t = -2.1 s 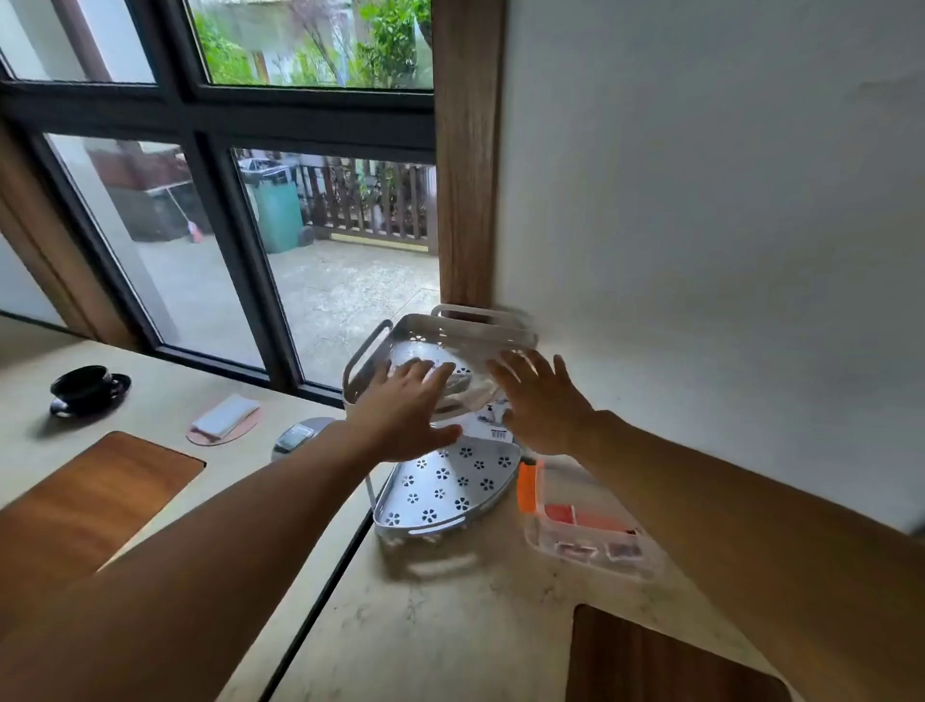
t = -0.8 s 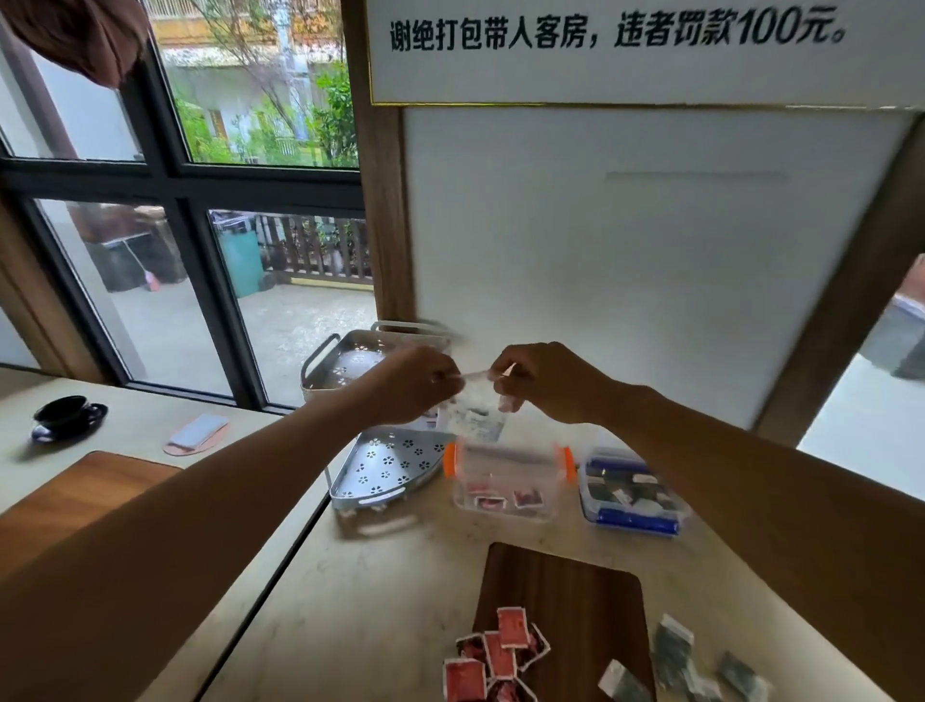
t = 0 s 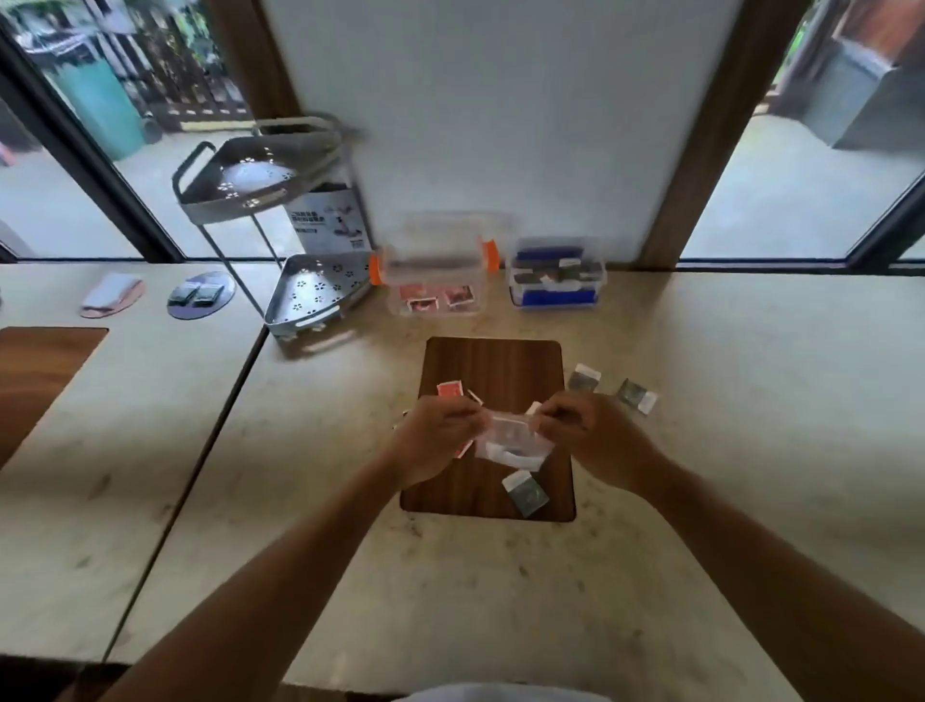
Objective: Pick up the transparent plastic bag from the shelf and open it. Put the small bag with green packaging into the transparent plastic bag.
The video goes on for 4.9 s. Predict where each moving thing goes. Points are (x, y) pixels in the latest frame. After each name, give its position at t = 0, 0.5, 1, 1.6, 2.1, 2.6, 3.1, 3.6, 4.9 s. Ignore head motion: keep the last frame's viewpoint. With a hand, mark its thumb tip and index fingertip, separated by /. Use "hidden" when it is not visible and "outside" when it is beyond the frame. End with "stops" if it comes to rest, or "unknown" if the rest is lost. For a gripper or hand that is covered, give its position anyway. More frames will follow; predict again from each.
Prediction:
transparent plastic zip bag: (512, 440) (520, 555) (513, 567) (521, 577) (532, 568) (527, 567) (519, 565) (519, 542) (563, 261)
small green and white packet: (512, 453) hidden hidden hidden (535, 570) (524, 571) (517, 571) (521, 568) (559, 283)
left hand: (482, 424)/(489, 429) (507, 532)/(511, 526) (516, 561)/(522, 571) (515, 568)/(519, 581) (515, 572)/(511, 593) (506, 549)/(507, 558) (550, 587)/(506, 524) (516, 538)/(521, 532) (552, 284)/(558, 288)
right hand: (537, 427)/(532, 431) (537, 552)/(535, 557) (522, 568)/(523, 567) (530, 569)/(529, 579) (563, 551)/(572, 557) (544, 545)/(545, 551) (526, 582)/(523, 560) (531, 553)/(539, 521) (579, 279)/(571, 277)

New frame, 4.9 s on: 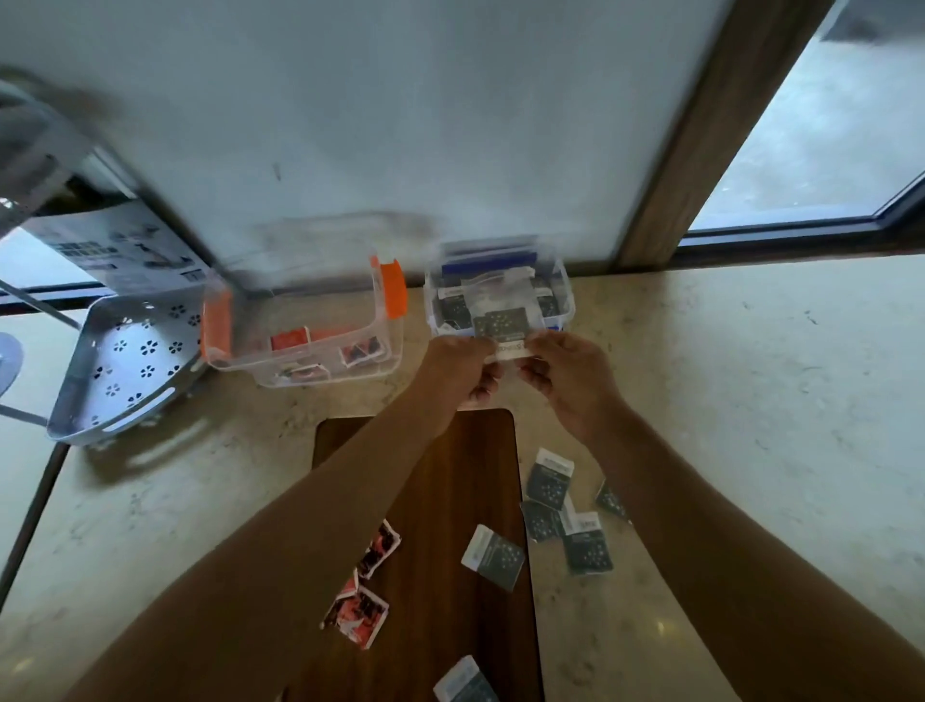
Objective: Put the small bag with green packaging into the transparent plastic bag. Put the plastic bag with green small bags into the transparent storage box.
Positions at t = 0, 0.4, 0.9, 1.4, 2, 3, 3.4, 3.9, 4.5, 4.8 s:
transparent plastic zip bag: (503, 310) (502, 311) (508, 325) (508, 372) (498, 312) (603, 566) outside outside outside outside
small green and white packet: (503, 330) (503, 315) hidden hidden (493, 379) stops
left hand: (489, 350)/(500, 351) (485, 316)/(495, 332) (483, 336)/(494, 342) (490, 380)/(494, 373) (488, 332)/(482, 337) (603, 626)/(607, 649) outside outside (560, 648)/(536, 651) (479, 517)/(475, 523)
right hand: (530, 339)/(518, 335) (527, 309)/(522, 306) (522, 324)/(515, 322) (538, 372)/(529, 366) (514, 353)/(509, 349) (681, 645)/(671, 638) outside outside (597, 638)/(608, 596) (520, 482)/(531, 462)

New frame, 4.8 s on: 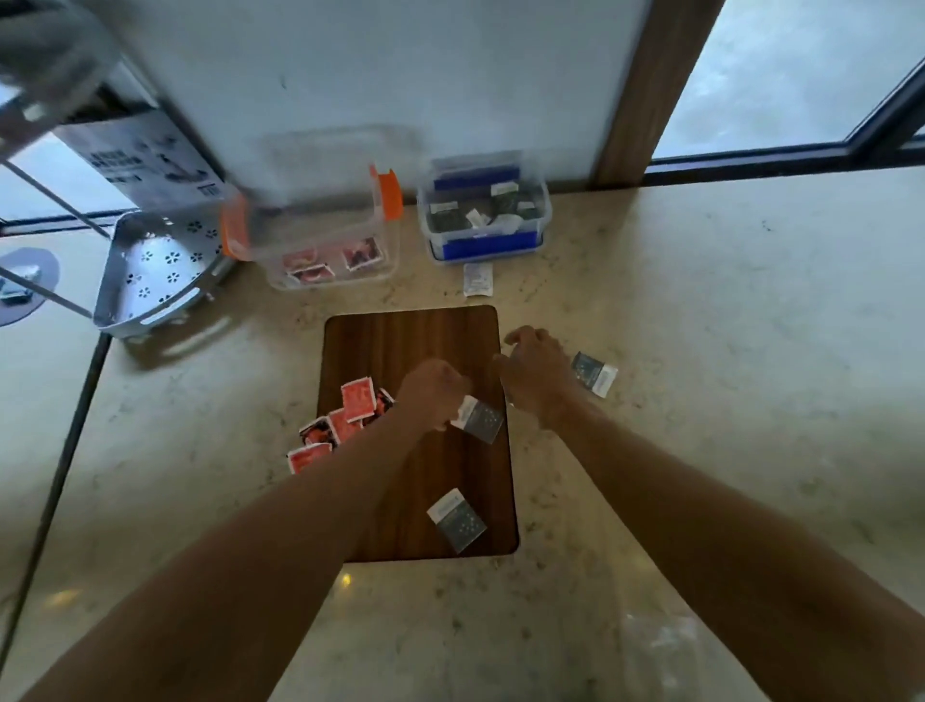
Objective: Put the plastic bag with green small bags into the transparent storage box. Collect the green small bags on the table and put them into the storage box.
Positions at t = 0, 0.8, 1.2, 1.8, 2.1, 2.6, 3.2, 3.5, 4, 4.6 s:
small green and white packet: (478, 279) (476, 282) (474, 256) (493, 208) hidden hidden hidden hidden hidden hidden
small green and white packet: (457, 520) (457, 520) (457, 520) (457, 520) (457, 520) (457, 520) (461, 511) (449, 519) (438, 459) (444, 454)
small green and white packet: (477, 420) (477, 420) (477, 420) (477, 420) (477, 420) (477, 420) (477, 420) (477, 420) (472, 415) (483, 443)
left hand: (464, 383)/(461, 391) (463, 285)/(468, 284) (456, 257)/(465, 265) (461, 212)/(469, 212) (461, 222)/(471, 229) (478, 315)/(487, 323) (426, 477)/(435, 484) (420, 514)/(425, 518) (429, 465)/(432, 457) (436, 454)/(436, 448)
right hand: (498, 351)/(509, 340) (470, 298)/(481, 278) (471, 264)/(472, 266) (509, 207)/(501, 207) (513, 223)/(520, 206) (527, 335)/(520, 327) (463, 527)/(474, 498) (457, 515)/(458, 512) (470, 429)/(470, 415) (481, 432)/(490, 422)

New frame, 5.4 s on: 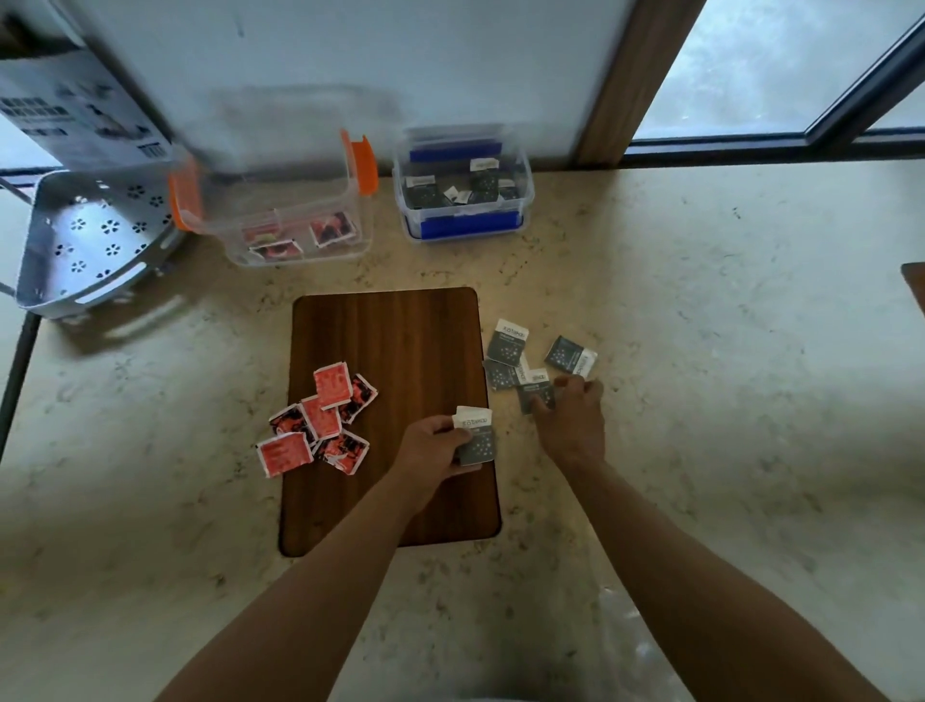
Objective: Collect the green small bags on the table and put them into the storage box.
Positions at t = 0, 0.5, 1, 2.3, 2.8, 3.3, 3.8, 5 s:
small green and white packet: (536, 391) (522, 422) (488, 428) hidden hidden hidden hidden hidden
small green and white packet: (571, 356) (571, 356) (571, 356) (462, 405) hidden hidden hidden hidden
small green and white packet: (507, 343) (507, 343) (507, 343) (503, 340) (497, 347) (449, 407) (447, 408) hidden
small green and white packet: (503, 373) (503, 373) (503, 373) (503, 373) (503, 373) (503, 373) (506, 375) (453, 358)
left hand: (469, 437)/(468, 429) (475, 432)/(477, 430) (486, 427)/(484, 417) (457, 402)/(454, 396) (435, 403)/(434, 395) (439, 401)/(439, 397) (437, 406)/(435, 402) (442, 361)/(447, 358)
right hand: (535, 396)/(557, 385) (532, 423)/(533, 425) (524, 407)/(518, 411) (496, 354)/(507, 331) (506, 342)/(512, 326) (457, 382)/(461, 361) (496, 384)/(511, 369) (462, 367)/(464, 363)

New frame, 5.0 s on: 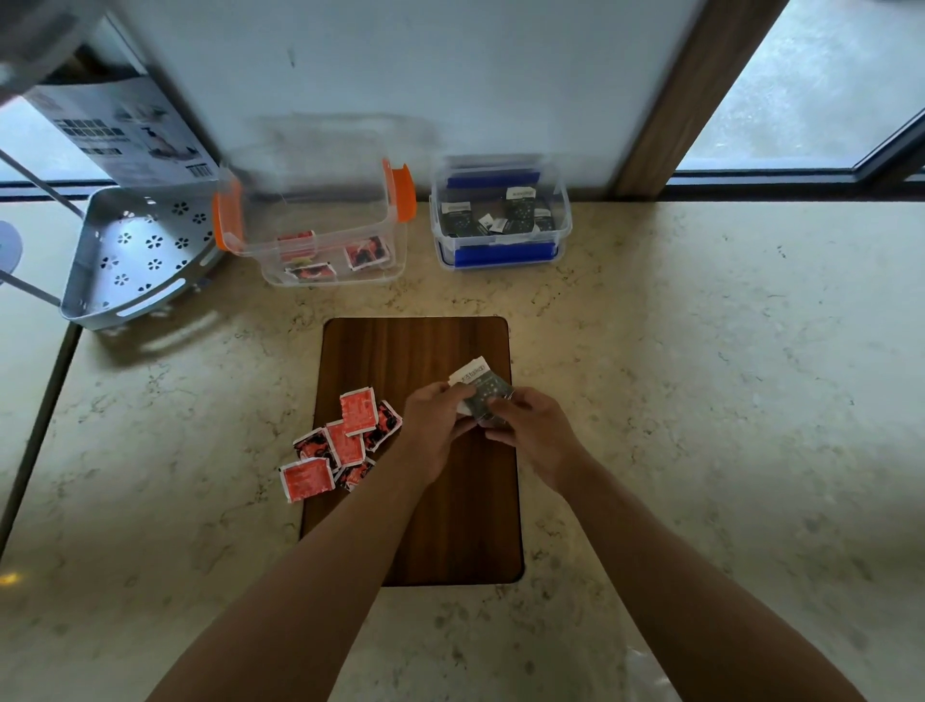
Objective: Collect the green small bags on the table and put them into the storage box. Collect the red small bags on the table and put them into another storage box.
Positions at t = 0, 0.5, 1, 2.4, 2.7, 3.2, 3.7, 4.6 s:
small green and white packet: (483, 391) (503, 202) (505, 178) hidden hidden hidden hidden hidden
small red packet: (358, 410) (358, 410) (358, 410) (358, 410) (358, 410) (344, 402) (365, 411) (403, 430)
small red packet: (314, 446) (314, 446) (314, 446) (314, 446) (315, 447) (318, 448) (330, 432) (327, 440)
left hand: (472, 394)/(476, 391) (486, 217)/(484, 215) (481, 191)/(478, 201) (325, 388)/(329, 391) (303, 432)/(311, 433) (307, 415)/(314, 409) (325, 430)/(329, 423) (332, 448)/(326, 430)
right hand: (492, 402)/(492, 396) (512, 222)/(508, 224) (501, 198)/(525, 188) (374, 403)/(379, 400) (351, 425)/(374, 414) (341, 413)/(354, 408) (352, 437)/(355, 427) (409, 419)/(413, 407)

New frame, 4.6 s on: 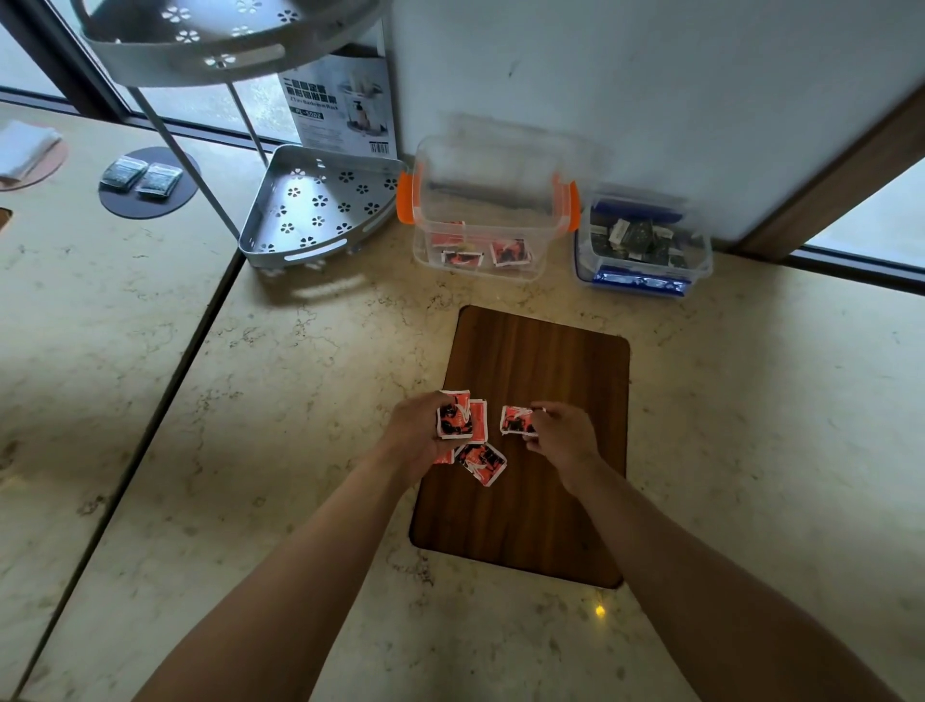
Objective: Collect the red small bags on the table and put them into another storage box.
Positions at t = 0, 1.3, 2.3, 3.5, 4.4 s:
small red packet: (483, 462) (485, 459) (435, 463) hidden hidden
small red packet: (454, 414) (435, 430) (434, 426) (422, 456) (393, 455)
left hand: (469, 421)/(457, 404) (440, 432)/(444, 419) (418, 478)/(440, 454) (408, 459)/(425, 442) (384, 459)/(401, 438)
right hand: (535, 412)/(534, 402) (475, 477)/(491, 453) (441, 460)/(439, 437) (432, 445)/(438, 424) (461, 438)/(468, 434)

